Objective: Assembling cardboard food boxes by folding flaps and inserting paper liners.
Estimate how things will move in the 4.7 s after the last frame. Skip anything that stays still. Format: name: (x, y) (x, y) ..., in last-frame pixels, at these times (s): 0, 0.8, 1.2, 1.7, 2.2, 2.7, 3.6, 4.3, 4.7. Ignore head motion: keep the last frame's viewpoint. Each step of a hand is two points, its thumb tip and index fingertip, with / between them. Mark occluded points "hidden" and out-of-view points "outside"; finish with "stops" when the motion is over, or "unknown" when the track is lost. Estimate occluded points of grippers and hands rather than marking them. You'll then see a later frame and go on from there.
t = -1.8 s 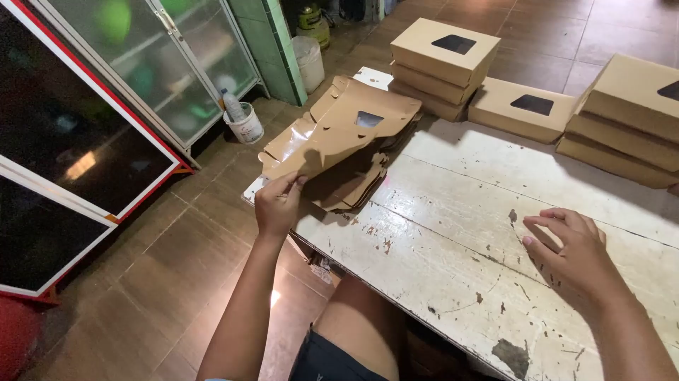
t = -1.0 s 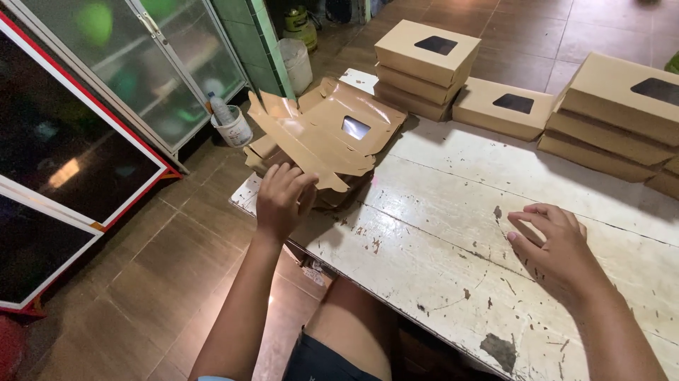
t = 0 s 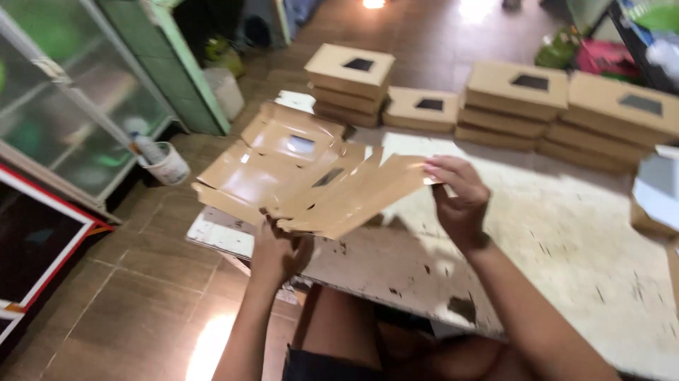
brown cardboard box blank with window: (350, 193) (424, 226) (433, 222) (429, 220) (429, 219) (436, 221) (437, 229) stops
left hand: (310, 236)/(299, 218) (478, 268)/(493, 230) (495, 254)/(499, 227) (490, 238)/(496, 220) (485, 236)/(495, 221) (473, 227)/(471, 194) (444, 209)/(450, 190) (450, 202)/(452, 181) (446, 202)/(453, 176)
right hand: (432, 172)/(423, 169) (528, 235)/(508, 227) (515, 219)/(512, 207) (514, 225)/(513, 210) (520, 224)/(511, 202) (539, 224)/(532, 190) (518, 199)/(531, 204) (503, 199)/(508, 196) (490, 211)/(499, 224)

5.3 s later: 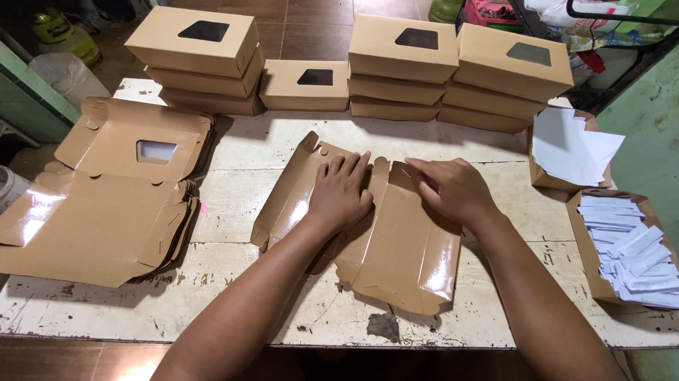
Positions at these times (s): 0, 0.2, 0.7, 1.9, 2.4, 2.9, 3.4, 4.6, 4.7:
brown cardboard box blank with window: (361, 220) (368, 224) (374, 227) (384, 231) (384, 233) (381, 235) (383, 243) (377, 262) (377, 263)
left hand: (365, 193)/(369, 155) (375, 196)/(362, 151) (369, 186)/(361, 162) (376, 198)/(371, 163) (377, 204)/(372, 170) (376, 206)/(372, 179) (377, 211)/(372, 184) (382, 232)/(399, 210) (383, 232)/(401, 213)
right hand: (419, 181)/(407, 159) (429, 185)/(414, 166) (436, 191)/(416, 170) (420, 180)/(418, 175) (428, 197)/(419, 174) (401, 218)/(400, 197) (412, 199)/(417, 182) (409, 197)/(405, 176) (407, 198)/(406, 180)

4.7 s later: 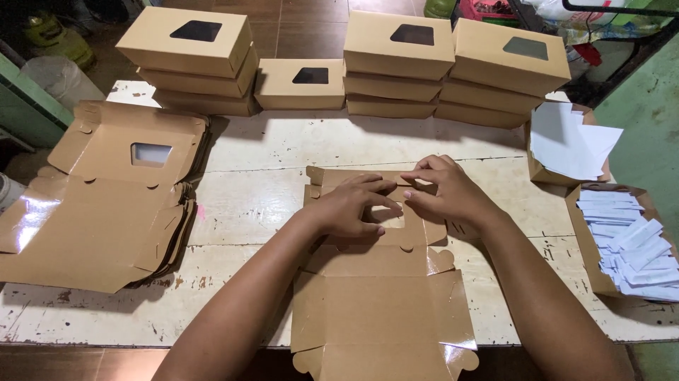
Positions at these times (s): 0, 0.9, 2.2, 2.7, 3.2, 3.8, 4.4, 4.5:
brown cardboard box blank with window: (377, 262) (380, 259) (382, 255) (383, 251) (385, 249) (382, 250) (369, 233) (370, 233)
left hand: (381, 232)/(399, 212) (382, 218)/(389, 175) (374, 206)/(362, 196) (349, 180)/(341, 156) (356, 181)/(357, 165) (351, 177)/(348, 156) (345, 182)/(342, 162) (350, 185)/(352, 162)
right hand: (406, 197)/(404, 179) (421, 178)/(417, 165) (398, 191)/(406, 205) (397, 196)/(391, 173) (400, 195)/(390, 175) (386, 221)/(375, 188) (389, 224)/(392, 179) (389, 224)/(392, 178)

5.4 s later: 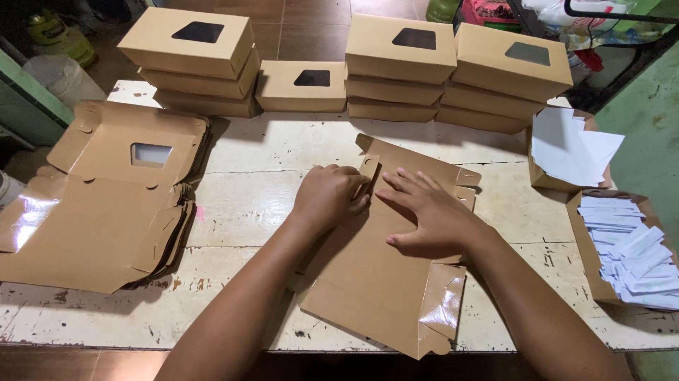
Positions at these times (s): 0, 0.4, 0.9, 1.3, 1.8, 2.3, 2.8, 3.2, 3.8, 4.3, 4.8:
brown cardboard box blank with window: (382, 243) (381, 235) (385, 223) (386, 222) (385, 222) (386, 220) (392, 213) (392, 212) (392, 219) (393, 215) (394, 212)
left hand: (365, 196)/(367, 184) (340, 184)/(338, 168) (364, 204)/(370, 189) (365, 210)/(369, 197) (355, 185)/(355, 177) (342, 180)/(339, 161) (359, 200)/(356, 194) (361, 201)/(356, 195) (328, 171)/(332, 149) (333, 176)/(333, 127) (326, 190)/(330, 139)
right hand: (389, 245)/(373, 194) (391, 232)/(387, 192) (390, 219)/(395, 184) (391, 218)/(396, 183) (389, 218)/(396, 183) (390, 215)/(398, 180) (395, 207)/(408, 176) (394, 206)/(409, 176) (401, 208)/(424, 190) (404, 204)/(429, 189) (404, 204)/(429, 188)

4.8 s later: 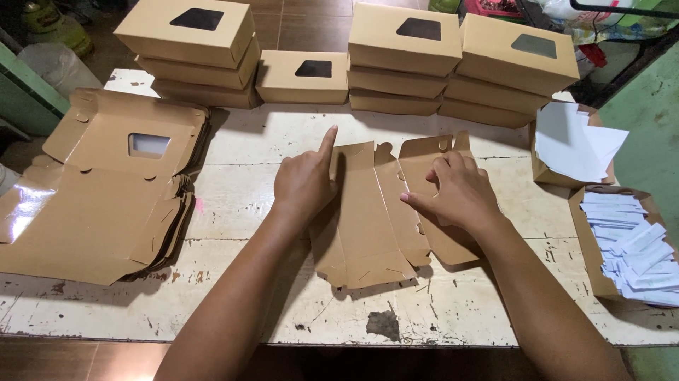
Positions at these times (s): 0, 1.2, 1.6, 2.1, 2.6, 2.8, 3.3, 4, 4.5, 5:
brown cardboard box blank with window: (395, 206) (402, 211) (406, 211) (401, 211) (409, 218) (411, 222) (404, 261) (391, 244) stops
left hand: (327, 183)/(331, 131) (322, 155)/(310, 132) (357, 160)/(328, 139) (372, 201)/(382, 193) (362, 239)/(366, 234) (374, 222)/(384, 208) (368, 241)/(389, 189) (378, 225)/(351, 174) (379, 232)/(384, 180) (371, 228)/(380, 177)
right hand: (405, 198)/(431, 182) (408, 195)/(433, 182) (406, 194)/(432, 181) (408, 195)/(434, 181) (415, 198)/(430, 179) (415, 203)/(425, 183) (396, 235)/(390, 225) (421, 175)/(416, 166) (400, 208)/(400, 198) (419, 184)/(415, 174)

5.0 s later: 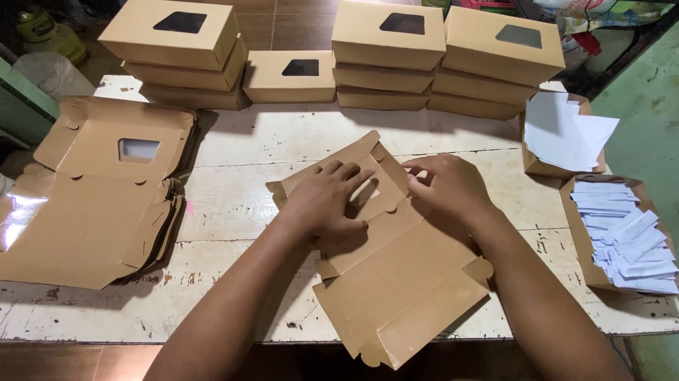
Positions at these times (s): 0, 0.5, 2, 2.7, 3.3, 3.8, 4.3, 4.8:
brown cardboard box blank with window: (382, 241) (377, 237) (369, 214) (364, 204) (363, 205) (357, 197) (352, 196) (347, 213)
left hand: (363, 225)/(370, 173) (367, 218)/(358, 181) (355, 197)/(330, 175) (352, 190)/(322, 167) (357, 207)/(366, 176) (371, 219)/(369, 186) (371, 217)/(369, 183) (370, 239)/(359, 171)
right hand: (410, 179)/(406, 170) (416, 181)/(416, 183) (422, 173)/(426, 157) (403, 191)/(401, 184) (421, 165)/(415, 156) (427, 157)/(432, 136) (418, 173)/(416, 139) (424, 181)/(407, 141)

